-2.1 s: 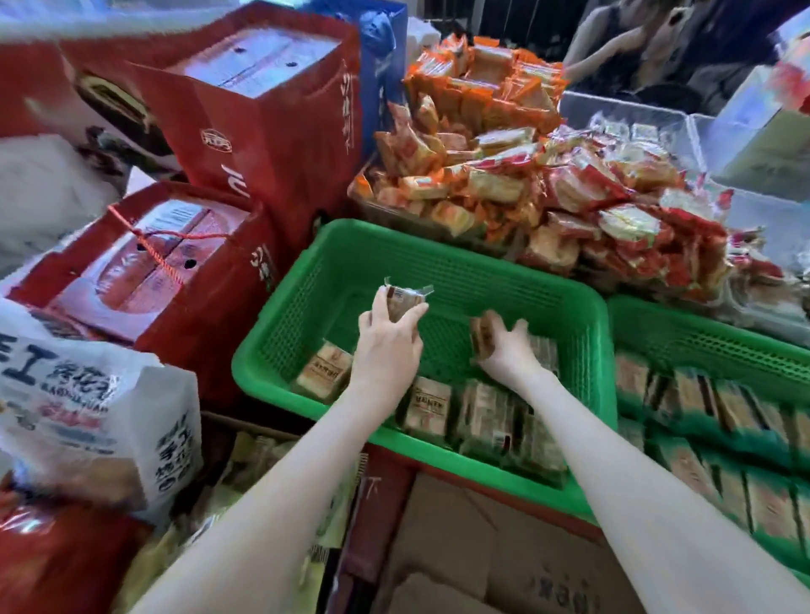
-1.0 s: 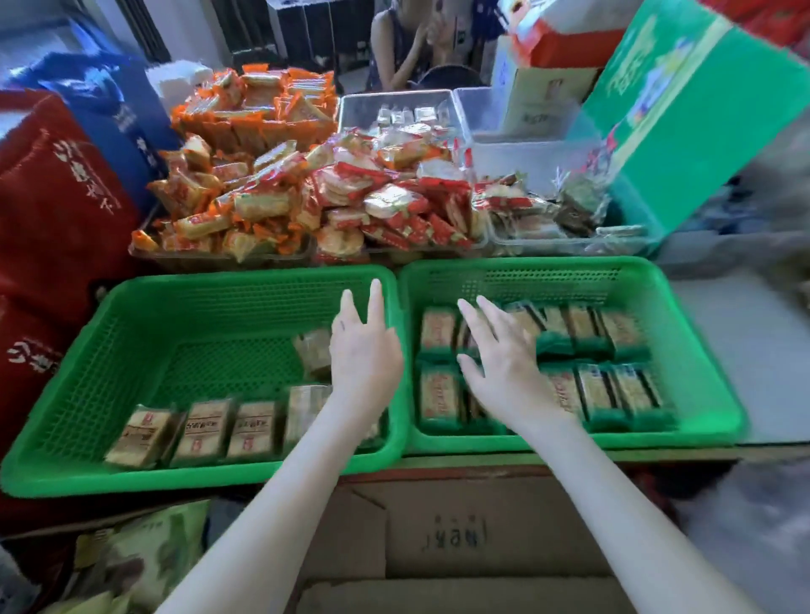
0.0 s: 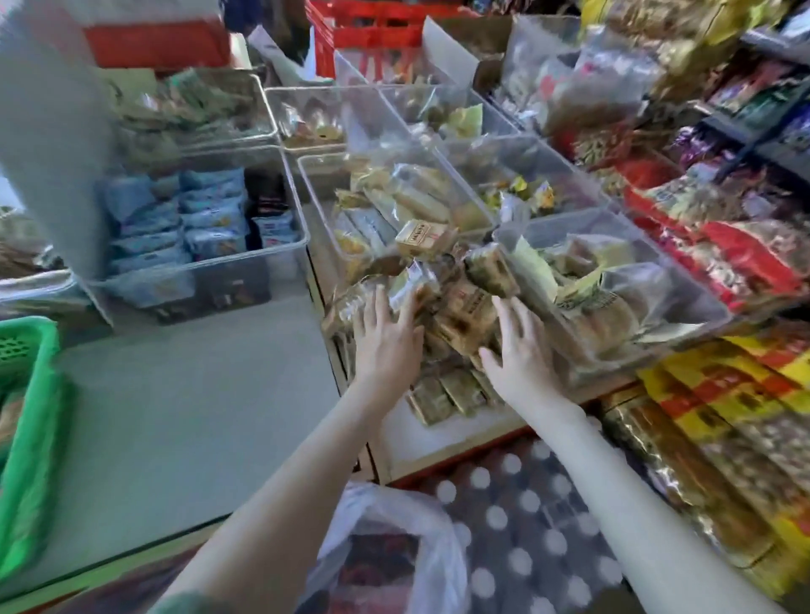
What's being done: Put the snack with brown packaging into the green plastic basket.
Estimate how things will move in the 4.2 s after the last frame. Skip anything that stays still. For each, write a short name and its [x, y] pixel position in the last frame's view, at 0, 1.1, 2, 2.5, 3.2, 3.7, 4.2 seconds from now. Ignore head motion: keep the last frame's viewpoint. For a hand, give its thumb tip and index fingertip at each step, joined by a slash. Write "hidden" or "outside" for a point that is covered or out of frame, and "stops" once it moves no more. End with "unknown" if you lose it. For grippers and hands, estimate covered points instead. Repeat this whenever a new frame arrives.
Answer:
brown wrapped cracker pack: [411, 289] [194, 529] hidden hidden outside outside outside
brown wrapped cracker pack: [466, 314] [307, 504] hidden outside outside outside outside
left hand: [416, 324]/[404, 279] [226, 553]/[167, 494] unknown
right hand: [482, 343]/[496, 293] [298, 543]/[329, 456] unknown

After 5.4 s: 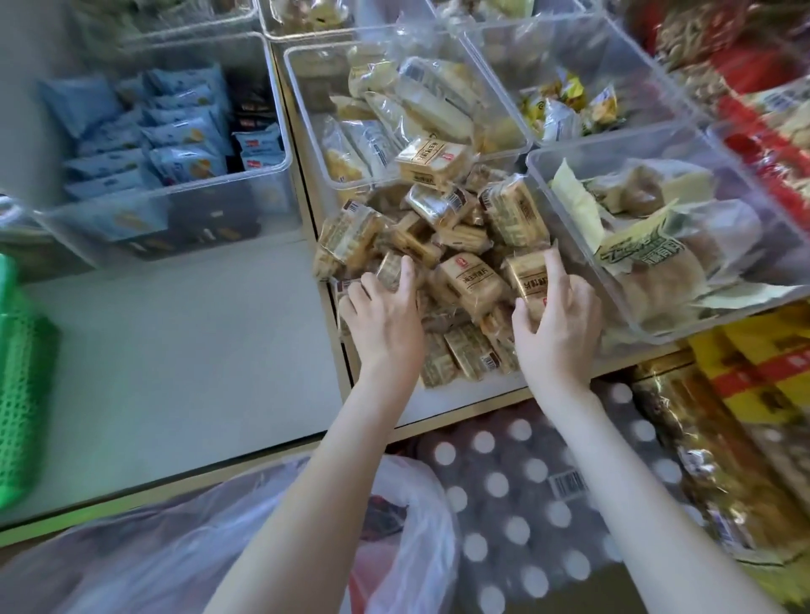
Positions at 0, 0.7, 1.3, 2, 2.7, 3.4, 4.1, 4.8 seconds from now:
brown wrapped cracker pack: [532, 279] outside hidden outside outside outside outside hidden
left hand: [390, 323]/[397, 263] outside unknown
right hand: [523, 302]/[552, 249] outside/[205, 519] outside outside outside outside outside [335, 462]/[344, 421]

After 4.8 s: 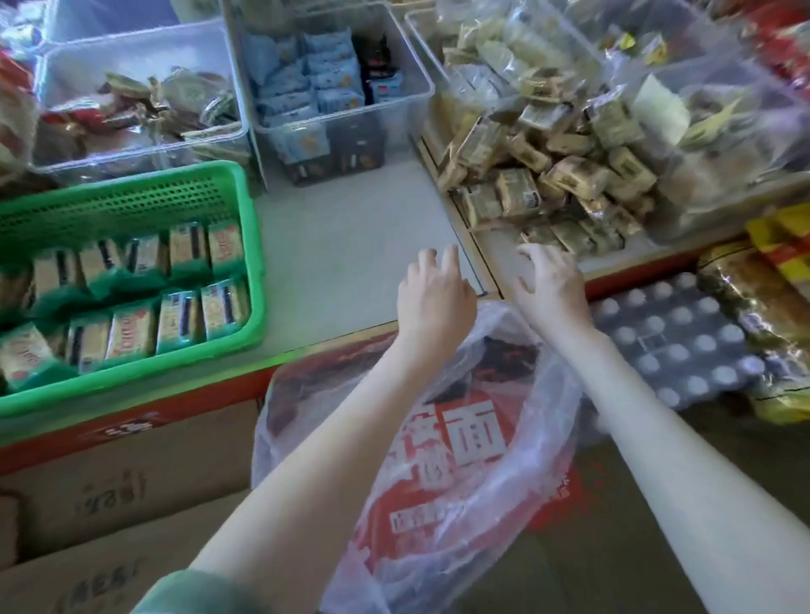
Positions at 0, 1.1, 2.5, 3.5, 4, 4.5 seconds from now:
brown wrapped cracker pack: [542, 238] [548, 239] [182, 525] outside outside hidden
brown wrapped cracker pack: [572, 235] [590, 230] [287, 462] outside outside outside
left hand: [457, 278]/[447, 250] [555, 286]/[548, 256] [261, 522]/[230, 473] outside outside outside
right hand: [519, 277]/[521, 250] [584, 254]/[595, 199] [298, 469]/[283, 411] outside outside outside

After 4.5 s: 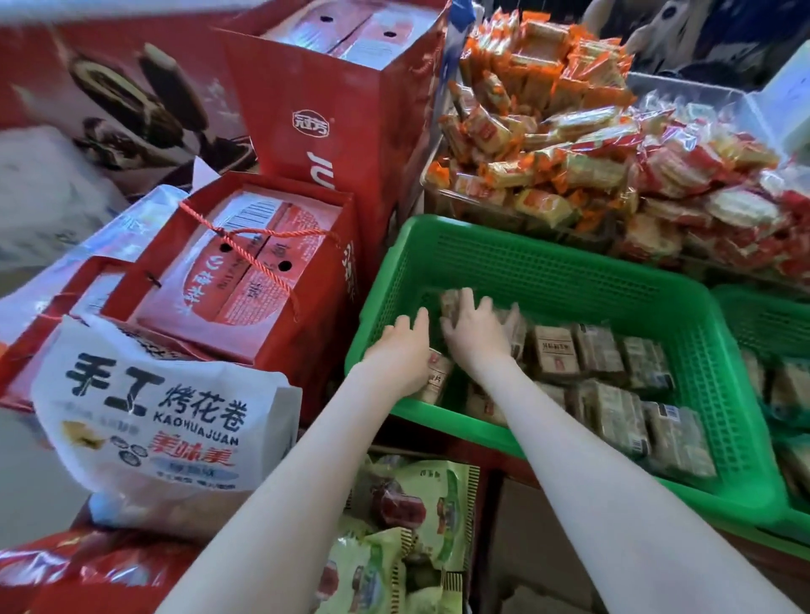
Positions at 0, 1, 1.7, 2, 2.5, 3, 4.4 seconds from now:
left hand: [417, 357]/[419, 304] outside outside outside outside outside outside
right hand: [445, 314]/[463, 290] outside outside outside outside outside outside

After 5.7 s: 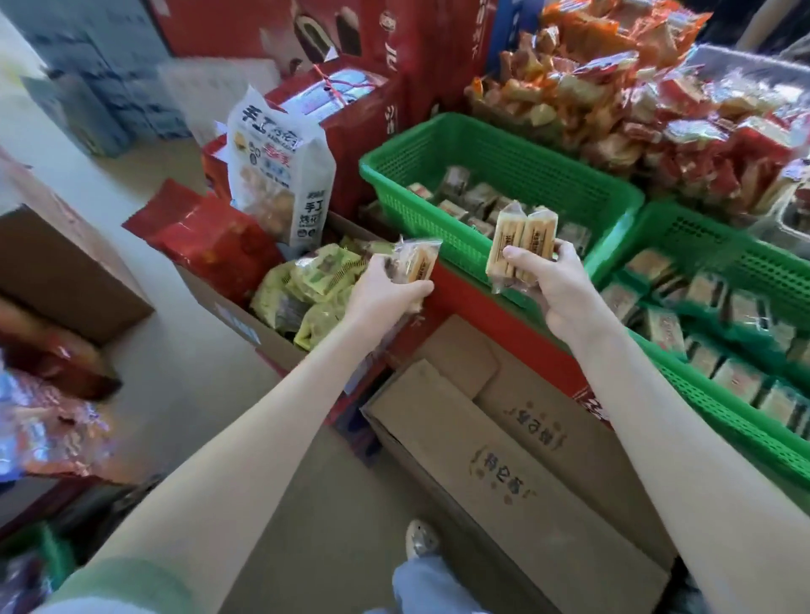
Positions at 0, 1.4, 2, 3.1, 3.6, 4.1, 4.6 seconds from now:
brown wrapped cracker pack: [414, 262] [408, 169] hidden [430, 156] hidden hidden hidden
brown wrapped cracker pack: [509, 244] [437, 199] [437, 199] [437, 199] hidden hidden hidden
brown wrapped cracker pack: [538, 241] [464, 141] [418, 136] [460, 143] hidden hidden hidden
left hand: [433, 283]/[405, 265] [428, 168]/[429, 145] [403, 156]/[416, 127] [635, 278]/[635, 263] outside outside outside
right hand: [504, 251]/[528, 240] [461, 172]/[502, 171] [429, 167]/[444, 154] [670, 293]/[687, 265] outside outside outside

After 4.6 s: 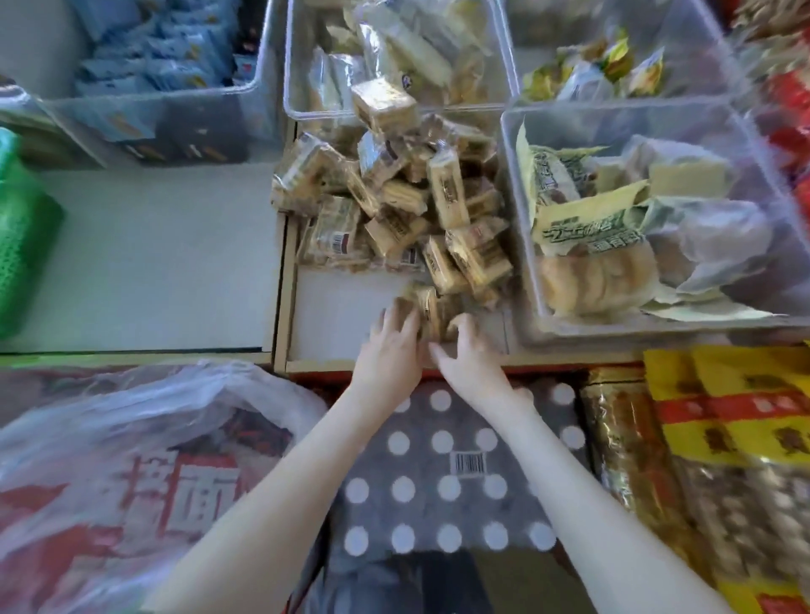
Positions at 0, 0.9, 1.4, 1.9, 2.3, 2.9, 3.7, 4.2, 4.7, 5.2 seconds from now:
brown wrapped cracker pack: [411, 313] [375, 315] [368, 331] [368, 343] [338, 363] [75, 516] outside outside outside outside
brown wrapped cracker pack: [440, 313] [441, 354] [391, 324] [393, 341] [364, 362] [108, 496] outside outside outside outside
brown wrapped cracker pack: hidden [458, 295] [458, 295] [464, 289] [458, 309] [151, 495] outside outside outside hidden
left hand: [419, 338]/[413, 303] [390, 338]/[369, 292] [382, 345]/[354, 315] [392, 354]/[352, 329] [361, 371]/[317, 350] [91, 532]/[81, 491] outside outside outside outside
right hand: [431, 342]/[450, 329] [434, 363]/[446, 332] [391, 335]/[388, 303] [453, 315]/[454, 282] [467, 328]/[459, 282] [108, 518]/[116, 483] outside outside outside outside

